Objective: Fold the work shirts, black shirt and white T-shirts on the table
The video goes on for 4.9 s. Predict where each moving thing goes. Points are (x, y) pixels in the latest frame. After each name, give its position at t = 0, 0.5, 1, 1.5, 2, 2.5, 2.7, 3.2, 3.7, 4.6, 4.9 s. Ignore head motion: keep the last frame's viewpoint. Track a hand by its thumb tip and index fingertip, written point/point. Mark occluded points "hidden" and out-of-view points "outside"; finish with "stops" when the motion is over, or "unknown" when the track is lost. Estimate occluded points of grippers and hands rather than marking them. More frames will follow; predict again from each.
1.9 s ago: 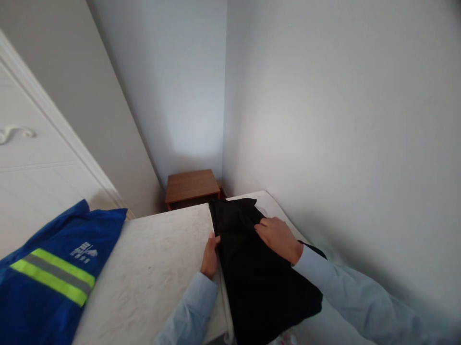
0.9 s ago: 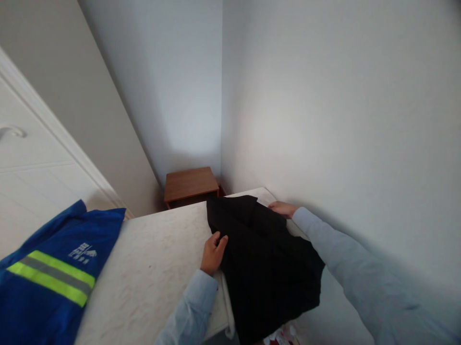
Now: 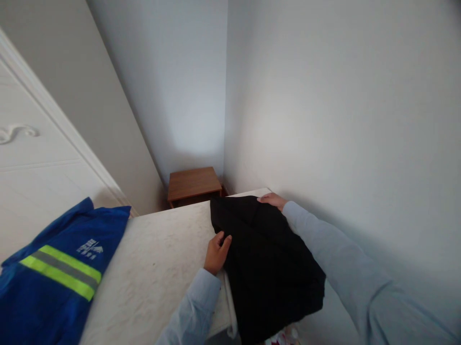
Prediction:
left hand: (231, 235)/(224, 244) (232, 233)/(224, 245) (246, 216)/(239, 225) (262, 215)/(263, 213) (242, 250)/(245, 239) (246, 251)/(244, 237) (246, 251)/(244, 237) (244, 250)/(244, 237) stops
right hand: (256, 198)/(260, 202) (255, 219)/(250, 207) (256, 242)/(251, 231) (275, 203)/(272, 194) (251, 204)/(246, 198) (246, 201)/(239, 192) (245, 201)/(243, 197) (223, 210)/(219, 201) (258, 200)/(262, 194) (267, 220)/(262, 207) (282, 226)/(276, 217)

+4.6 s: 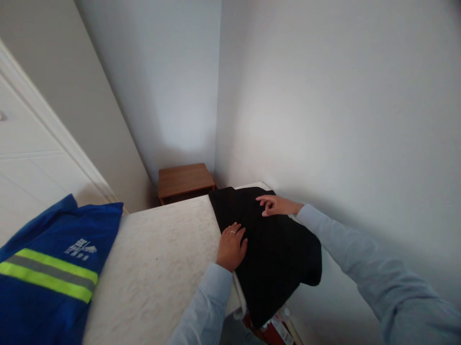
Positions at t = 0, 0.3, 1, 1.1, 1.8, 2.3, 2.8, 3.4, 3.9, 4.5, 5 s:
black shirt: (269, 249) (270, 248) (268, 248) (269, 248) (270, 251) (261, 252) (258, 245) (263, 248) (267, 249) (270, 243) (271, 240)
left hand: (244, 239)/(246, 229) (244, 239)/(246, 229) (243, 238)/(245, 229) (243, 238)/(245, 228) (255, 263)/(251, 245) (257, 266)/(252, 246) (258, 267)/(252, 247) (264, 276)/(253, 247) (264, 274)/(253, 248) (271, 270)/(255, 246) (264, 257)/(252, 239)
right hand: (265, 210)/(260, 199) (279, 215)/(273, 207) (313, 272)/(306, 263) (327, 271)/(322, 262) (294, 224)/(291, 217) (242, 195)/(234, 189) (246, 182)/(242, 182) (229, 194)/(228, 189) (229, 202)/(231, 192) (256, 209)/(257, 200) (255, 201)/(256, 193)

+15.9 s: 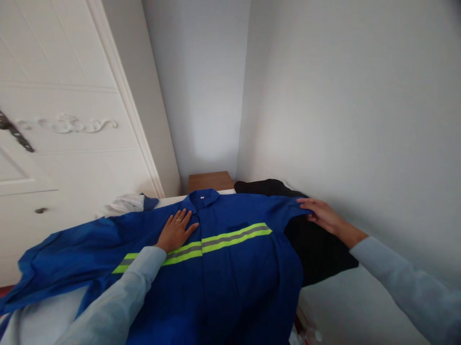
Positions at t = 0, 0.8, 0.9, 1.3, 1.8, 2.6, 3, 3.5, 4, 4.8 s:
left hand: (195, 225)/(190, 212) (195, 223)/(190, 213) (195, 223)/(190, 213) (194, 221)/(189, 213) (194, 221)/(189, 213) (195, 210)/(187, 201) (198, 206)/(193, 203) (198, 206)/(192, 197) (200, 205)/(193, 197) (193, 206)/(189, 198)
right hand: (301, 206)/(299, 202) (223, 210)/(213, 202) (219, 209)/(208, 201) (218, 209)/(208, 208) (209, 206)/(209, 197) (207, 207)/(210, 200) (212, 197)/(211, 196) (206, 201)/(208, 194) (206, 201)/(208, 194) (216, 200)/(216, 193)

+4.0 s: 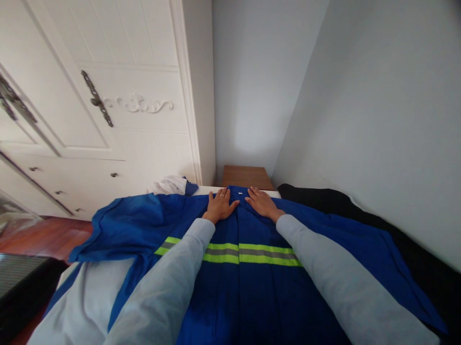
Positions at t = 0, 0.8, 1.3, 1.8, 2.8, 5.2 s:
blue work shirt with reflective stripe: (239, 277) (238, 279) (239, 278) (240, 283) (239, 285) (236, 287)
left hand: (239, 200)/(231, 190) (231, 200)/(228, 189) (228, 202)/(224, 193) (228, 203)/(224, 194) (232, 251)/(228, 225) (194, 228)/(191, 213)
right hand: (245, 198)/(247, 190) (256, 198)/(256, 190) (254, 198)/(255, 190) (255, 198)/(256, 191) (258, 195)/(257, 190) (407, 249)/(428, 264)

